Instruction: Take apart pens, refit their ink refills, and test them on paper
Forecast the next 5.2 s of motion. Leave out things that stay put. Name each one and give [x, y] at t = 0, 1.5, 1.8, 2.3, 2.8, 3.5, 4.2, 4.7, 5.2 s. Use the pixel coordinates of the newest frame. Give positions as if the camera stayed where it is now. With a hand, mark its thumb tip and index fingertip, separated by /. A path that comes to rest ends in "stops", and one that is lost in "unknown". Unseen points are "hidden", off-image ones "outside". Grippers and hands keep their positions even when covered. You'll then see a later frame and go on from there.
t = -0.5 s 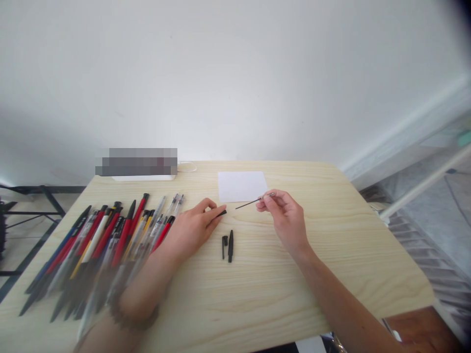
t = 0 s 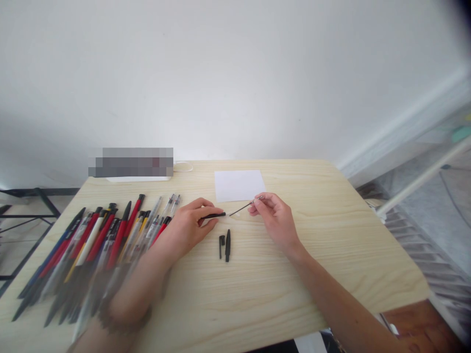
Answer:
black pen barrel: [209, 217] [217, 229] stops
thin black ink refill: [247, 205] [280, 195] [280, 195] [283, 196] [283, 196] [282, 194] [279, 195] stops
left hand: [217, 219]/[223, 214] [248, 213]/[249, 213] [252, 216]/[252, 215] [260, 219]/[253, 212] [255, 207]/[258, 205] [251, 203]/[253, 203] [250, 205]/[254, 203] [251, 202]/[247, 196] [252, 203]/[248, 200]
right hand: [257, 200]/[256, 199] [289, 189]/[288, 190] [290, 189]/[289, 190] [293, 188]/[292, 188] [293, 189]/[292, 189] [294, 188]/[293, 188] [292, 189]/[291, 189] [290, 190]/[289, 189] unknown

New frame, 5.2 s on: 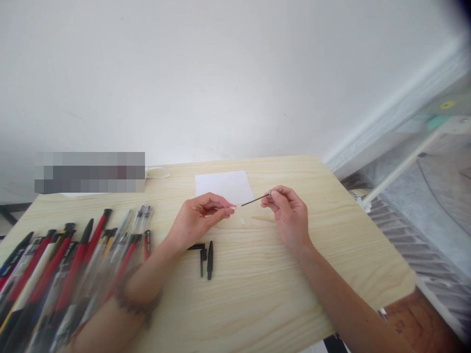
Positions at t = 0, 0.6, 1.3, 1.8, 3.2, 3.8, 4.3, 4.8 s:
left hand: [233, 211]/[229, 208] [231, 210]/[224, 208] [231, 211]/[230, 206] [230, 209]/[231, 205] [229, 208]/[231, 199] [231, 210]/[229, 208] stops

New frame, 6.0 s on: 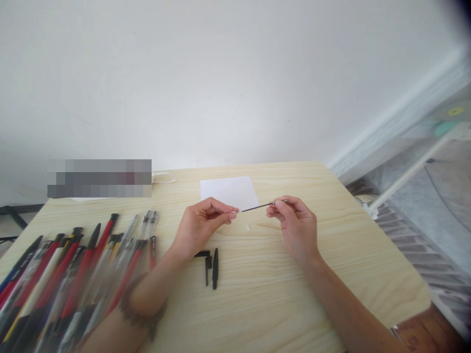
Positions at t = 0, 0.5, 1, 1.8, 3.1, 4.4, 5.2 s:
small translucent plastic tube: [239, 211] [236, 209] [229, 206] [238, 210] [236, 213] [239, 208] [240, 209]
left hand: [236, 217]/[231, 214] [235, 213]/[229, 212] [232, 208]/[229, 205] [235, 214]/[238, 207] [236, 216]/[238, 213] [231, 207]/[228, 206] [237, 215]/[230, 213]

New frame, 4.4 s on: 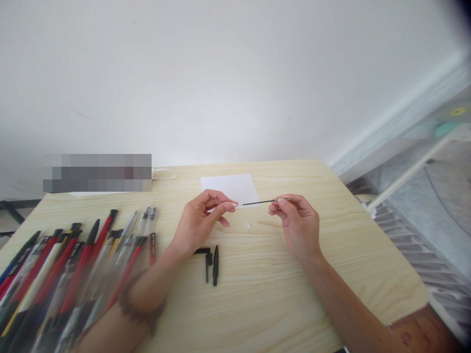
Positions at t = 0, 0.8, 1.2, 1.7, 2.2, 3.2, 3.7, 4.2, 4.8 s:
thin black ink refill: [263, 202] [264, 202] [269, 200] [273, 199] [277, 197] [273, 198] stops
small translucent plastic tube: [240, 205] [241, 206] [247, 204] [250, 203] [255, 200] [248, 201] stops
small translucent plastic plug: [248, 226] [248, 226] [248, 226] [243, 217] [237, 208] [237, 203] stops
left hand: [232, 204]/[229, 203] [238, 212]/[231, 210] [241, 218]/[242, 203] [243, 229]/[249, 231] [235, 209]/[236, 208] [232, 206]/[233, 203] [232, 207]/[232, 204] [233, 206]/[234, 204] [232, 206]/[232, 200]

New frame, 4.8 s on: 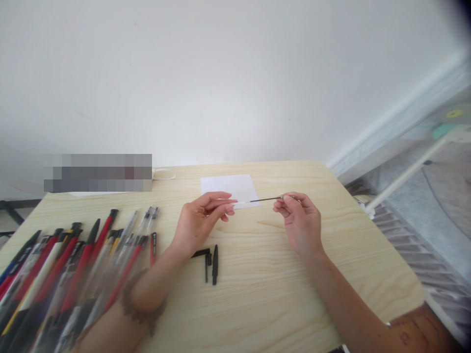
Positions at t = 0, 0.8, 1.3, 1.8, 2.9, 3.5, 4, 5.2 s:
black pen barrel: [194, 255] [194, 255] [194, 255] [187, 250] [204, 225] [202, 229] [208, 233] [206, 230]
thin black ink refill: [270, 199] [269, 199] [269, 200] [268, 201] [263, 203] [260, 206] [246, 216] [242, 218]
small translucent plastic tube: [245, 202] [247, 200] [248, 201] [246, 203] [241, 209] [237, 212] hidden hidden
small translucent plastic plug: [236, 203] [237, 202] [237, 202] [236, 204] [231, 212] [227, 216] hidden hidden
left hand: [232, 206]/[231, 200] [234, 208]/[236, 198] [209, 234]/[211, 231] [195, 247]/[204, 246] [216, 224]/[228, 209] [217, 225]/[228, 212] [223, 232]/[228, 218] [221, 225]/[222, 216]
right hand: [286, 198]/[287, 197] [281, 198]/[282, 198] [279, 199]/[280, 199] [279, 199]/[280, 199] [278, 201]/[278, 200] [275, 202]/[277, 201] [264, 209]/[264, 209] [260, 214]/[259, 214]

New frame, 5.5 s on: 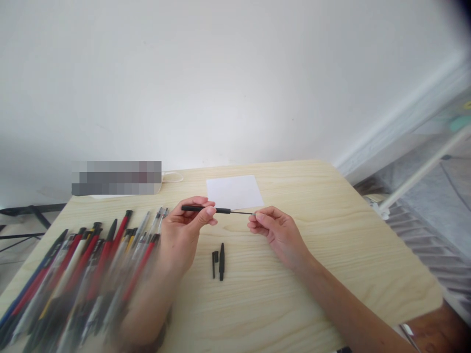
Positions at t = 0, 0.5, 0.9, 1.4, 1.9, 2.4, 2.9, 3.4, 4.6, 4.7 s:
black pen barrel: [206, 209] [205, 207] [203, 206] [203, 208] [199, 206] [203, 208] [204, 210] [204, 210] [194, 206] [194, 205]
thin black ink refill: [241, 213] [240, 213] [240, 215] [239, 215] [236, 215] [239, 218] [241, 218] [239, 216] [232, 210] [232, 210]
black tapered pen grip section: [222, 261] [222, 261] [222, 261] [222, 261] [222, 261] [222, 261] [222, 261] [222, 261] [223, 268] [226, 272]
left hand: [215, 210]/[207, 202] [211, 207]/[207, 200] [210, 206]/[209, 205] [212, 207]/[212, 205] [211, 205]/[212, 203] [215, 209]/[216, 206] [216, 210]/[218, 208] [214, 206]/[222, 204] [200, 202]/[206, 201] [201, 202]/[206, 201]
right hand: [260, 215]/[258, 215] [257, 218]/[255, 218] [255, 220]/[252, 224] [255, 221]/[253, 222] [251, 224]/[250, 224] [252, 225]/[251, 225] [252, 224]/[250, 224] [252, 224]/[254, 221] [233, 267]/[223, 260] [233, 267]/[227, 262]

